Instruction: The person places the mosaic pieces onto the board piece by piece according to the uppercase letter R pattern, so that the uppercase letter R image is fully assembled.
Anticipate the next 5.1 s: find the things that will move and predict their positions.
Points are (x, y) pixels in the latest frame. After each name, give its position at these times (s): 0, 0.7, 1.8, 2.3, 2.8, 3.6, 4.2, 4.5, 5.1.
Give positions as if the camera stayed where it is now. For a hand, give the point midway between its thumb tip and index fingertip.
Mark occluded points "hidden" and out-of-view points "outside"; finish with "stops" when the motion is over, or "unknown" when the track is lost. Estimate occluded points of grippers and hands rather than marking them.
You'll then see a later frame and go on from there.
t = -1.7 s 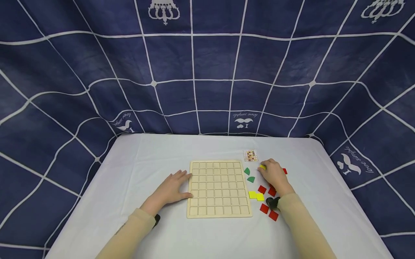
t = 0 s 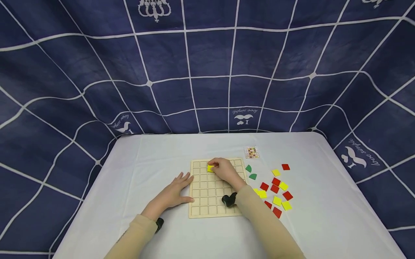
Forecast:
red square tile: (285, 167) (285, 167) hidden (284, 167) (286, 166) (245, 158) (219, 167) (218, 169) (217, 170)
right hand: (207, 168) (208, 170) (279, 161) (287, 167) (286, 171) (243, 160) (217, 167) (215, 170) (214, 170)

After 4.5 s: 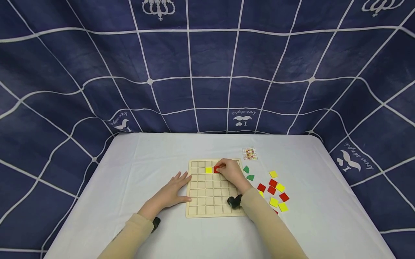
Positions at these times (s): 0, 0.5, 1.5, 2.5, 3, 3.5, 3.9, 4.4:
yellow square tile: (273, 174) (273, 174) hidden (272, 173) (271, 170) (246, 162) (228, 164) (223, 169)
right hand: (214, 170) (212, 170) (256, 165) (272, 176) (269, 173) (244, 164) (226, 165) (220, 169)

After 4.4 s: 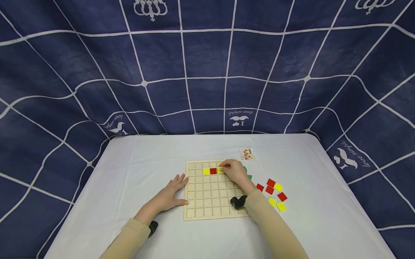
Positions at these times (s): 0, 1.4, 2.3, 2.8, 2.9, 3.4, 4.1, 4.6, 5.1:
green quarter-circle tile: (245, 169) (244, 170) (245, 171) (230, 168) (228, 169) stops
right hand: (217, 170) (242, 168) (243, 170) (227, 167) (225, 167) (224, 169) (230, 167) (261, 174) (266, 182)

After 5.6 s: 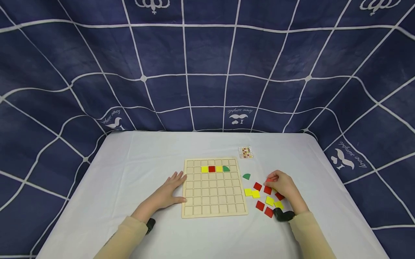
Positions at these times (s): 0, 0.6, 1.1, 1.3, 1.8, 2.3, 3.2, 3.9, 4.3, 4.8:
red square tile: (270, 179) (246, 173) (229, 174) stops
right hand: (266, 184) (244, 174) (225, 175) (225, 176) (225, 175) (223, 176) (225, 177) (247, 170) (244, 178) (247, 181)

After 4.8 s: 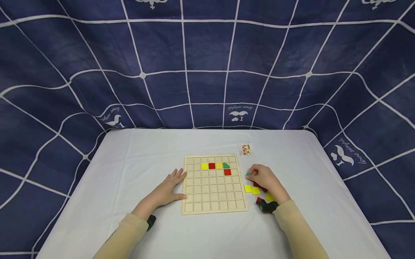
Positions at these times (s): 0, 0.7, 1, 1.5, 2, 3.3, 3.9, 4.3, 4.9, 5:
green quarter-circle tile: (248, 173) (232, 178) (229, 180) stops
yellow square tile: (273, 187) (273, 187) (273, 187) (273, 187) (273, 187) (273, 187) (274, 186) (268, 178) (231, 176) (228, 177)
right hand: (247, 178) (231, 178) (228, 179) (227, 180) (227, 179) (270, 183) (272, 189) (265, 181) (230, 178) (226, 178)

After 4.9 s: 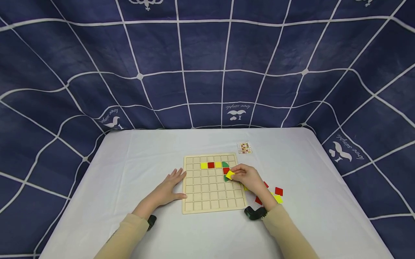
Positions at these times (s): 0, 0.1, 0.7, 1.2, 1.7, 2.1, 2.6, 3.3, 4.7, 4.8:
yellow square tile: (230, 175) (226, 176) (220, 179) (221, 178) (220, 178) (220, 178) (220, 178) (220, 178) hidden hidden
red square tile: (256, 181) (256, 181) (256, 181) (256, 181) (256, 181) (256, 181) (256, 181) (256, 181) (213, 179) (213, 179)
right hand: (229, 176) (225, 177) (217, 180) (218, 179) (220, 176) (241, 171) (255, 184) (255, 185) (210, 179) (209, 179)

